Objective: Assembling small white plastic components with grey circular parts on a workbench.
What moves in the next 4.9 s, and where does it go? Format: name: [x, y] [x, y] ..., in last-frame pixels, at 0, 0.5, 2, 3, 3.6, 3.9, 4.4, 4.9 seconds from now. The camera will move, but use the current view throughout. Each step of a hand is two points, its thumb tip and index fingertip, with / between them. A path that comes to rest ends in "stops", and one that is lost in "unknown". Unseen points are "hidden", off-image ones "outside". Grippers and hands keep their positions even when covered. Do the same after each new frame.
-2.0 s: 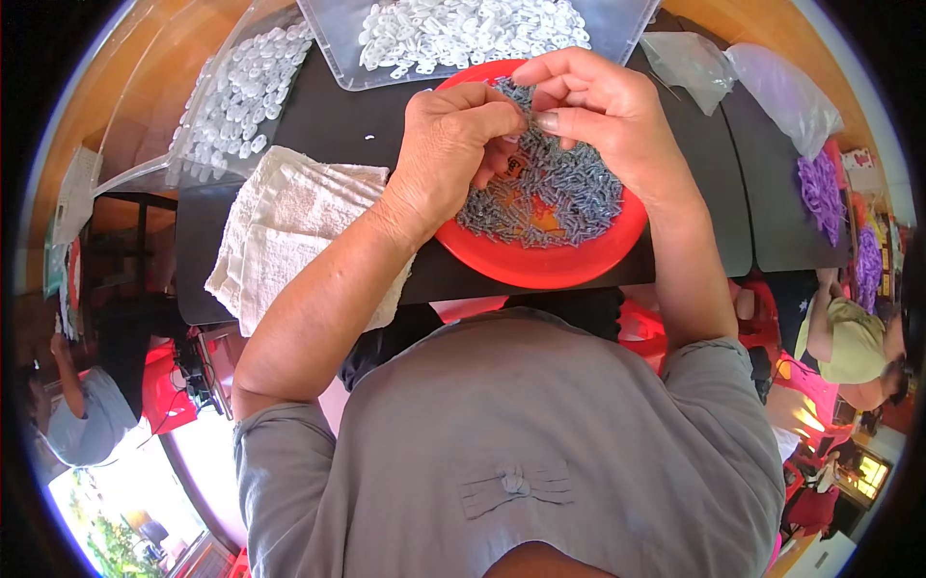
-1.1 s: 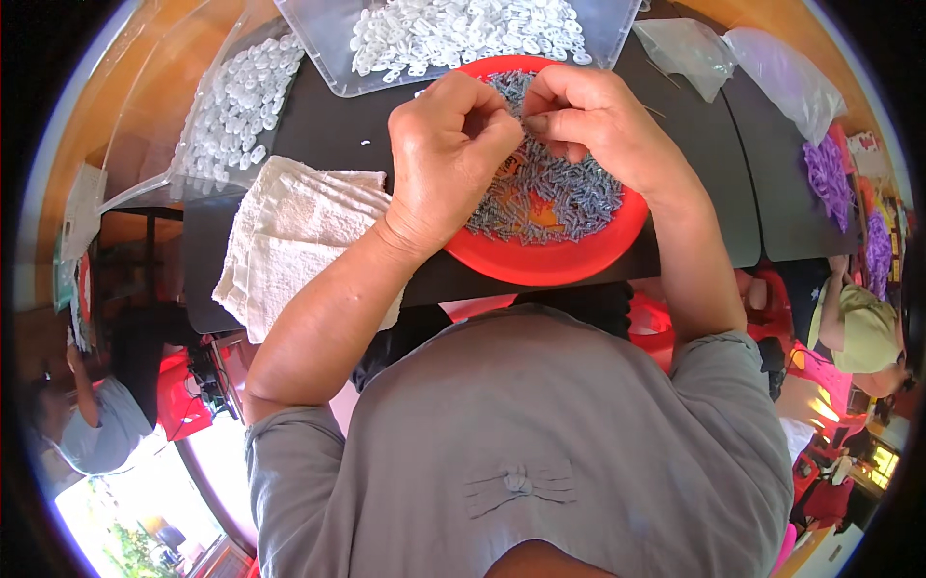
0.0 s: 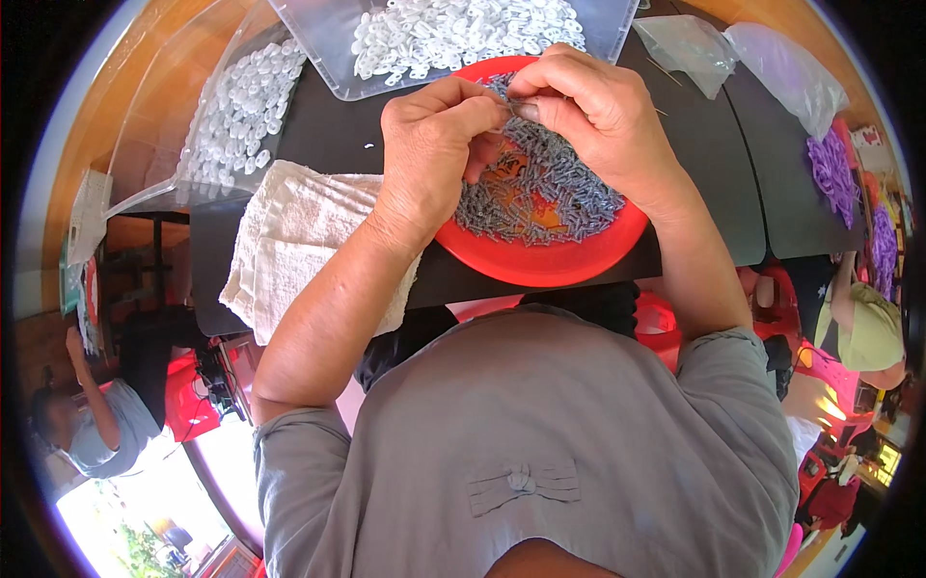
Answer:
left hand: [493, 105]/[502, 114] [504, 96]/[510, 88] [497, 97]/[497, 98] [505, 105]/[502, 109] [498, 106]/[499, 113] stops

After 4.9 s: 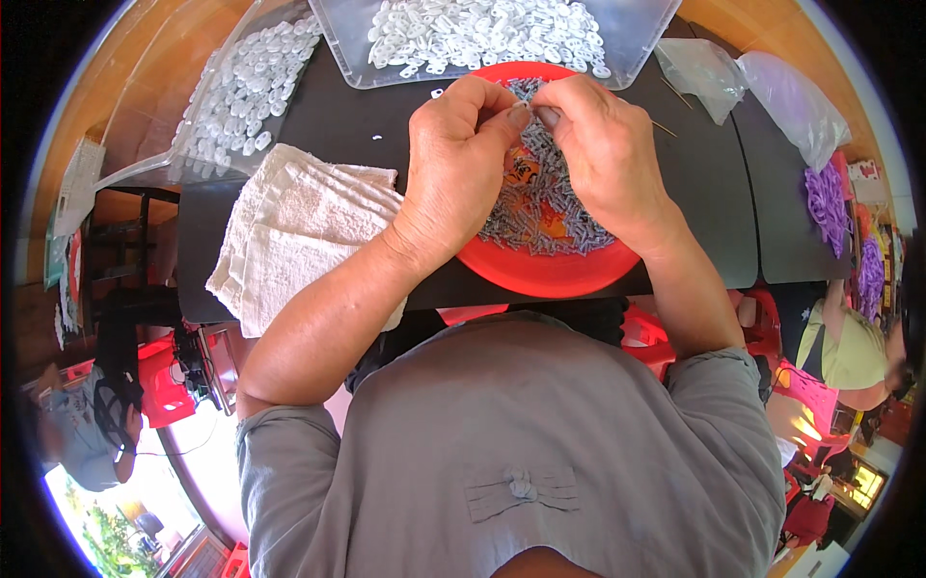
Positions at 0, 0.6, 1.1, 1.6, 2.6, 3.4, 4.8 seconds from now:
small white plastic clip: [525, 107] [521, 114] [515, 103] [510, 90] [469, 53] [503, 75] [538, 109]
white oval plastic housing: hidden hidden hidden [550, 17] [453, 142] [539, 69] [544, 100]
left hand: [521, 116]/[513, 121] [518, 113]/[516, 120] [513, 109]/[509, 121] [508, 94]/[508, 106] [456, 62]/[470, 58] [494, 79]/[502, 89] [543, 120]/[537, 83]
right hand: [562, 114]/[548, 99] [554, 120]/[539, 109] [522, 16]/[506, 11] [550, 17]/[543, 26] [462, 141]/[445, 125] [555, 62]/[534, 50] [562, 83]/[556, 114]

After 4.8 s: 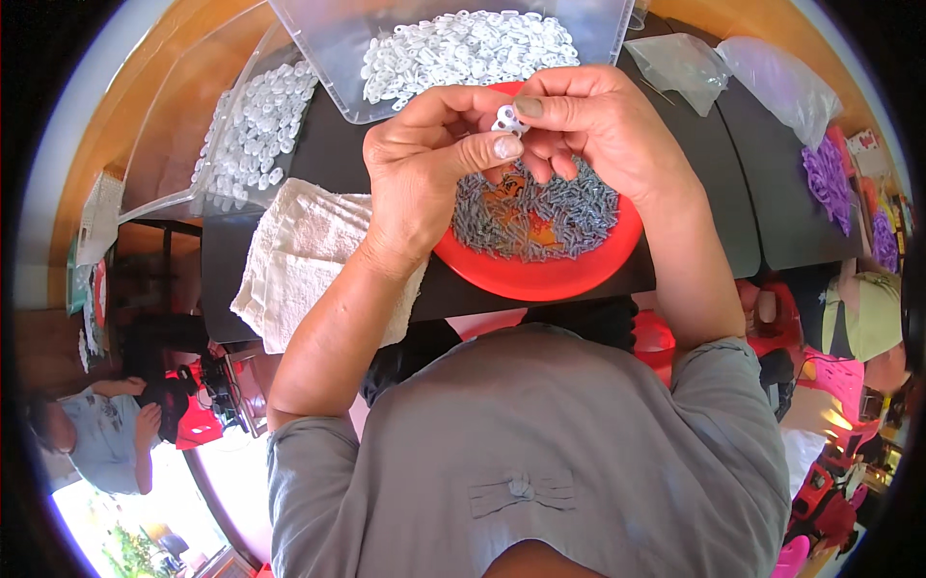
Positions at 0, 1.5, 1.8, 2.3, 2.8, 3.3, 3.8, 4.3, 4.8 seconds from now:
small white plastic clip: hidden hidden hidden [489, 45] [498, 100] [500, 118] [482, 109] [492, 122] [491, 121]
left hand: [512, 136]/[504, 104] [290, 29]/[272, 12] [436, 80]/[436, 82] [443, 84]/[448, 89] [483, 98]/[499, 113] [491, 106]/[501, 113] [475, 102]/[481, 116] [487, 110]/[487, 126] [487, 111]/[487, 126]
right hand: [522, 101]/[524, 129] [526, 78]/[520, 82] [499, 60]/[493, 50] [489, 46]/[492, 46] [515, 96]/[510, 89] [512, 106]/[503, 98] [509, 62]/[511, 54] [558, 170]/[560, 156] [542, 147]/[536, 140]

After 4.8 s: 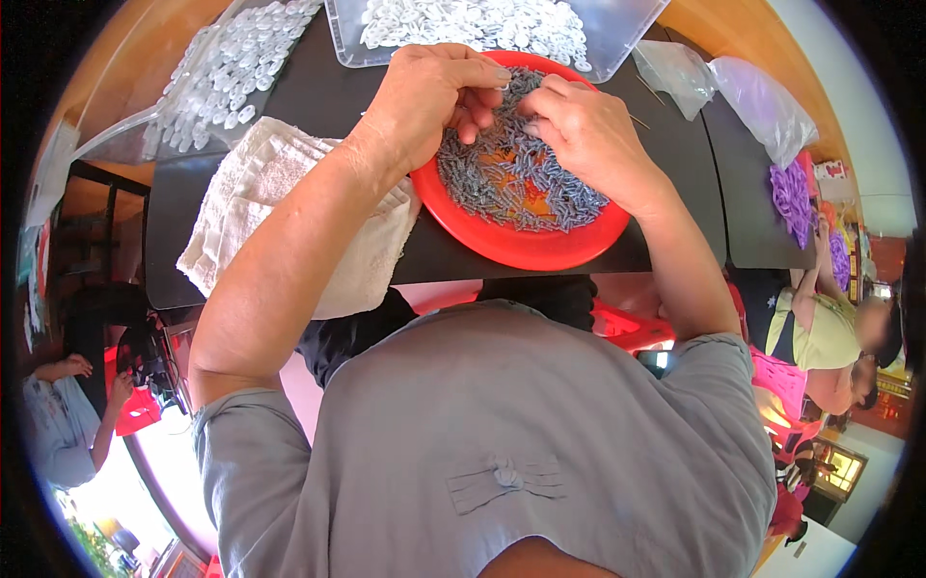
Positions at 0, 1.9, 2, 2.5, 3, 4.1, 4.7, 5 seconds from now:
small grey pin: [527, 127] [518, 74] [516, 74] [516, 72] [518, 80] [523, 82] [514, 92] hidden
left hand: [502, 73]/[498, 88] [510, 73]/[510, 81] [509, 74]/[510, 81] [502, 71]/[504, 78] [514, 85]/[508, 94] [514, 84]/[507, 91] [508, 96]/[503, 102] [498, 94]/[495, 103]
right hand: [541, 121]/[536, 113] [528, 75]/[523, 73] [526, 76]/[522, 73] [534, 74]/[529, 67] [539, 82]/[537, 74] [547, 82]/[538, 75] [544, 96]/[530, 86] [527, 106]/[512, 90]

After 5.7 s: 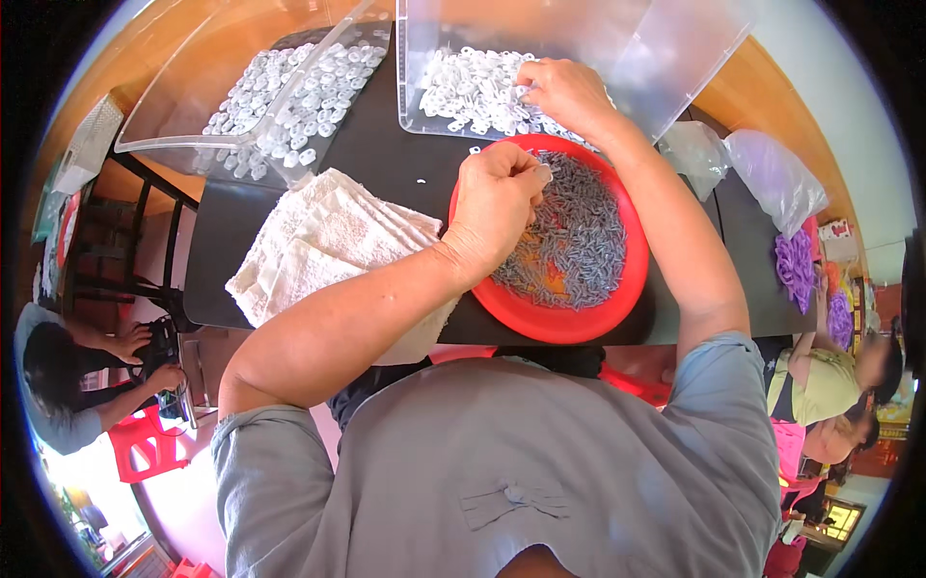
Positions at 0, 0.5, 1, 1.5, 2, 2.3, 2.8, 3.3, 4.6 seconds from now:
small white plastic clip: [547, 171] [512, 107] [510, 97] [530, 119] [548, 141] [548, 141] [548, 142] [562, 150] [566, 178]
white oval plastic housing: hidden [527, 165] [492, 183] [528, 169] [570, 141] [568, 143] [562, 141] [570, 147] [569, 169]
left hand: [546, 168]/[543, 179] [504, 107]/[514, 113] [498, 101]/[510, 103] [512, 117]/[525, 124] [541, 140]/[543, 150] [544, 142]/[544, 153] [542, 148]/[539, 154] [562, 153]/[557, 146] [570, 194]/[571, 159]
right hand: [531, 96]/[529, 85] [534, 170]/[529, 160] [503, 179]/[483, 157] [536, 165]/[526, 154] [586, 141]/[567, 129] [583, 143]/[566, 129] [576, 147]/[565, 130] [586, 150]/[572, 135] [588, 162]/[573, 175]

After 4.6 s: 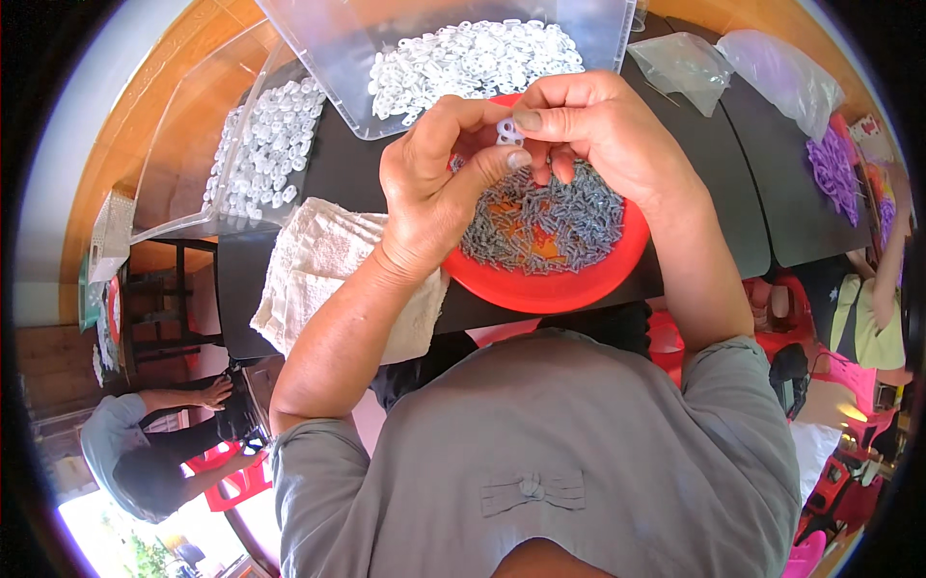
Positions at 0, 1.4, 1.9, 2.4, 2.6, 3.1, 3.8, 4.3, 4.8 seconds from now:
small white plastic clip: [508, 139] [500, 137] [491, 116] [492, 111] [490, 115] [485, 112] [497, 125] [499, 117] [498, 126]
white oval plastic housing: [508, 129] [498, 130] [495, 108] [502, 107] [498, 111] [512, 103] [509, 116] [512, 120] [511, 128]
left hand: [520, 154]/[505, 118] [527, 156]/[496, 129] [488, 119]/[489, 126] [487, 119]/[496, 127] [483, 124]/[493, 132] [475, 118]/[481, 129] [493, 130]/[496, 138] [486, 113]/[503, 128] [486, 124]/[500, 141]
right hand: [521, 115]/[517, 133] [508, 128]/[510, 145] [509, 108]/[504, 116] [511, 110]/[503, 111] [508, 112]/[502, 117] [520, 96]/[516, 105] [517, 110]/[514, 117] [518, 115]/[516, 122] [518, 121]/[516, 131]

